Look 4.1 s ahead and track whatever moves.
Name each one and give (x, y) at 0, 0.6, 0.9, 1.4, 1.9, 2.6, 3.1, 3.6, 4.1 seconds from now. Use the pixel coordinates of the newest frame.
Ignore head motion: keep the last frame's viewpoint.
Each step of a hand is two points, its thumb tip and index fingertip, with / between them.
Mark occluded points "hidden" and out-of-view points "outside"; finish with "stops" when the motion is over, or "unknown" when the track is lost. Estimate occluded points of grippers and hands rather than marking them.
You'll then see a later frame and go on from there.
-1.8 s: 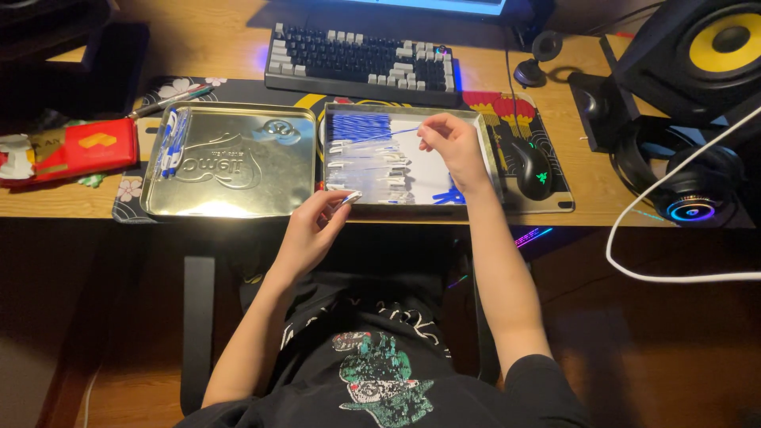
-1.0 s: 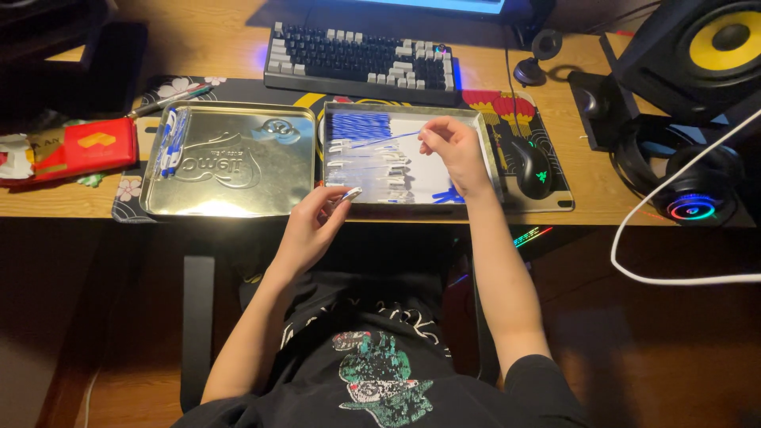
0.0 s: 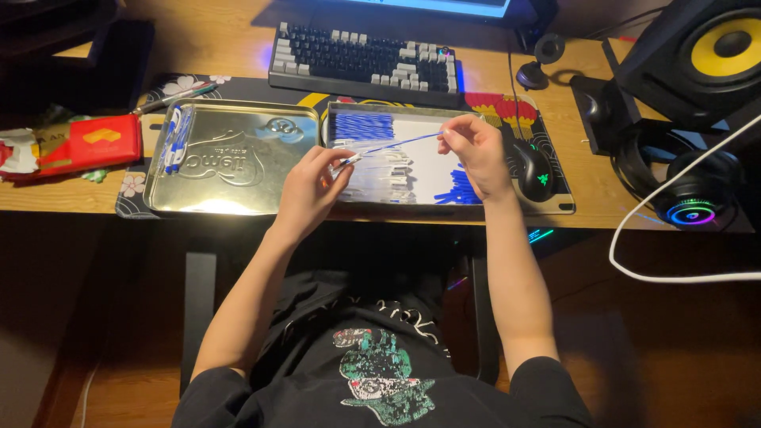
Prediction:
clear pen barrel with white clip: (342, 165) (347, 172) (351, 173) (360, 177) (368, 184) (367, 227) (368, 229) (372, 232) (369, 218)
thin blue ink refill: (402, 143) (391, 155) hidden hidden hidden hidden hidden hidden hidden
blue pen plunger: hidden hidden hidden hidden (466, 163) (439, 181) (429, 211) (412, 217) (423, 202)
left hand: (351, 171)/(353, 157) (358, 175)/(363, 163) (362, 178)/(367, 166) (370, 182)/(375, 169) (379, 189)/(384, 176) (380, 231)/(385, 216) (383, 234)/(387, 219) (385, 237)/(388, 223) (380, 224)/(383, 210)
right hand: (443, 132)/(443, 128) (423, 146)/(423, 138) (462, 157)/(461, 154) (467, 167)/(469, 171) (461, 163)/(468, 165) (434, 179)/(436, 170) (430, 209)/(431, 202) (414, 214)/(415, 208) (428, 201)/(427, 194)

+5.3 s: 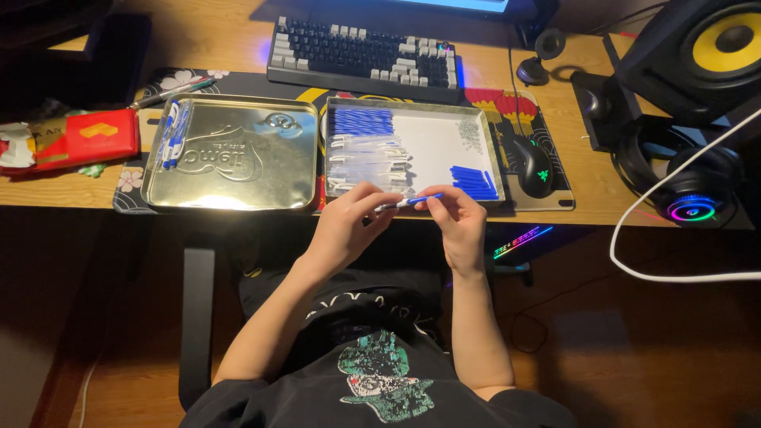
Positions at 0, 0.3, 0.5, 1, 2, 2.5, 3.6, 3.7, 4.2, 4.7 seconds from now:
clear pen barrel with white clip: (385, 207) (386, 205) (386, 209) (386, 229) (393, 218) (392, 221) (395, 225) (393, 223) (394, 229) (381, 229)
blue pen plunger: (424, 199) (423, 198) (418, 201) (405, 227) (414, 214) (414, 220) hidden hidden hidden hidden
left hand: (392, 214)/(401, 202) (388, 214)/(398, 201) (390, 215)/(400, 203) (385, 232)/(394, 224) (384, 227)/(391, 215) (384, 225)/(388, 217) (389, 230)/(393, 224) stops
right hand: (429, 197)/(426, 192) (425, 198)/(423, 192) (416, 202)/(413, 195) (410, 228)/(417, 171) (425, 238)/(421, 174) (426, 225)/(416, 176) (396, 233)/(402, 182) (418, 225)/(415, 182) (422, 227)/(404, 195) (392, 231)/(397, 187)

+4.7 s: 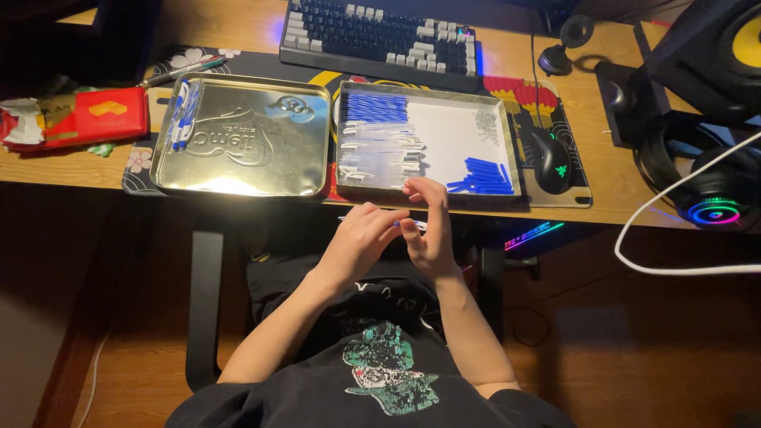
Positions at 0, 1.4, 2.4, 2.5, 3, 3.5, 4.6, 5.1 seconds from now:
clear pen barrel with white clip: (395, 222) (226, 102) (201, 109) stops
clear pen barrel with white clip: hidden hidden hidden hidden hidden (376, 130) (377, 169) (384, 189)
left hand: (403, 225)/(406, 217) (228, 118)/(229, 122) (341, 124)/(338, 124) (361, 133)/(356, 133) (362, 142)/(355, 142) (361, 132)/(361, 132) (374, 184)/(385, 168) (381, 198)/(384, 187)
right hand: (406, 225)/(412, 179) (448, 196)/(449, 178) (493, 183)/(491, 170) (499, 182)/(495, 170) (513, 166)/(512, 155) (485, 143)/(486, 144) (453, 132)/(455, 127) (409, 176)/(403, 171)

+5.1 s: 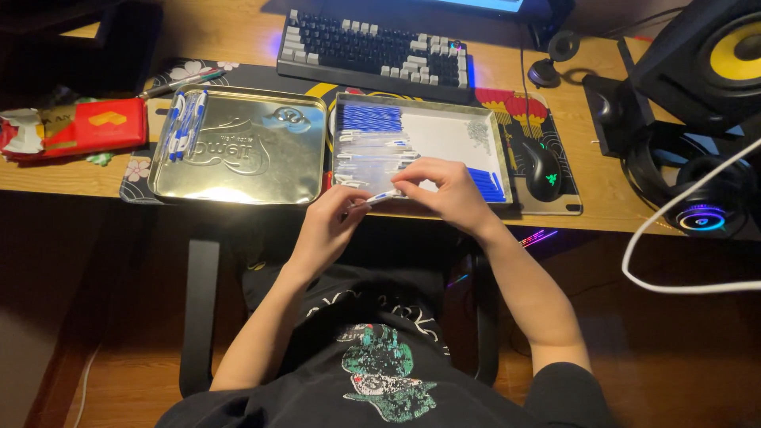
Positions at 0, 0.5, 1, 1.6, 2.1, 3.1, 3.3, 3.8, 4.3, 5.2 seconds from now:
clear pen barrel with white clip: (373, 200) (373, 195) (367, 194) (358, 186) (359, 189) (335, 182) (336, 182) (348, 184) (355, 186) (359, 187)
left hand: (370, 208)/(373, 198) (365, 203)/(368, 194) (362, 200)/(366, 191) (358, 196)/(359, 185) (358, 199)/(357, 187) (336, 189)/(346, 170) (336, 190)/(347, 173) (345, 195)/(356, 175) (350, 197)/(362, 176) (355, 199)/(366, 182)
right hand: (397, 187)/(391, 181) (396, 183)/(392, 183) (387, 178)/(387, 187) (399, 126)/(398, 119) (400, 119)/(398, 115) (416, 123)/(415, 118) (413, 131)/(412, 123) (465, 146)/(460, 145) (466, 171)/(464, 170) (470, 170)/(469, 167)

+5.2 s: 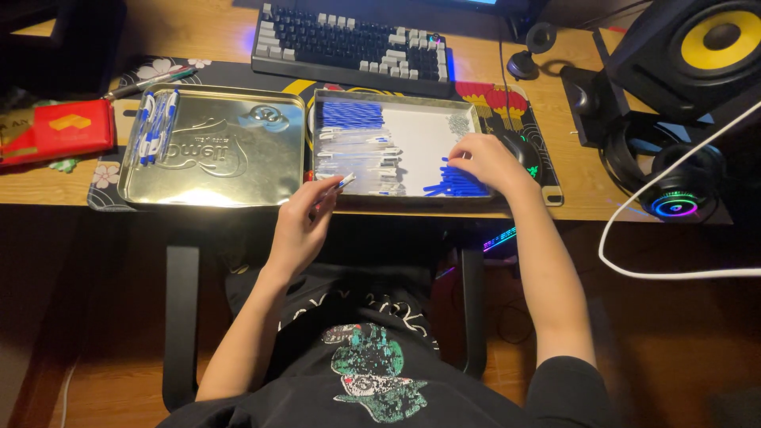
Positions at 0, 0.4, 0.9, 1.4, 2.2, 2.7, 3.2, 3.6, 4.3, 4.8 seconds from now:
clear pen barrel with white clip: (339, 185) (351, 204) (356, 231) (356, 233) (348, 233) (361, 215) (367, 223) (362, 230) (364, 228) (335, 204)
blue pen plunger: (453, 158) (426, 163) (389, 219) (385, 220) (375, 224) (387, 209) (396, 219) (396, 221) (396, 224) hidden
left hand: (336, 198)/(346, 180) (358, 212)/(364, 193) (375, 231)/(383, 214) (376, 231)/(380, 219) (373, 232)/(377, 220) (357, 222)/(363, 212) (365, 222)/(369, 219) (366, 225)/(371, 222) (363, 222)/(368, 220) (334, 210)/(343, 199)
right hand: (451, 164)/(450, 161) (434, 157)/(440, 154) (398, 210)/(404, 209) (392, 214)/(397, 212) (378, 226)/(379, 219) (402, 207)/(401, 189) (384, 247)/(397, 170) (370, 255)/(386, 173) (381, 241)/(385, 176) (400, 232)/(405, 165)

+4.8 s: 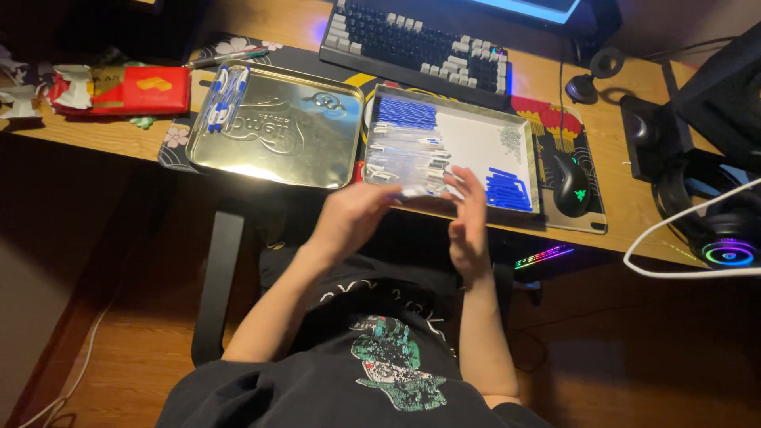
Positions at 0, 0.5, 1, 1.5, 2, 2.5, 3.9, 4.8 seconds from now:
clear pen barrel with white clip: (402, 193) (295, 114) (296, 108) (264, 84) (252, 77) (252, 94) stops
clear pen barrel with white clip: hidden hidden hidden hidden hidden hidden (456, 131) (415, 206)
left hand: (388, 200)/(399, 191) (285, 128)/(292, 120) (291, 121)/(292, 127) (264, 97)/(262, 100) (242, 96)/(247, 94) (362, 117)/(361, 117) (449, 136)/(458, 129) (416, 217)/(416, 203)
right hand: (456, 230)/(466, 168) (475, 215)/(490, 169) (481, 217)/(488, 169) (481, 215)/(482, 171) (476, 209)/(476, 172) (500, 199)/(491, 177) (496, 153)/(499, 158) (454, 206)/(453, 198)

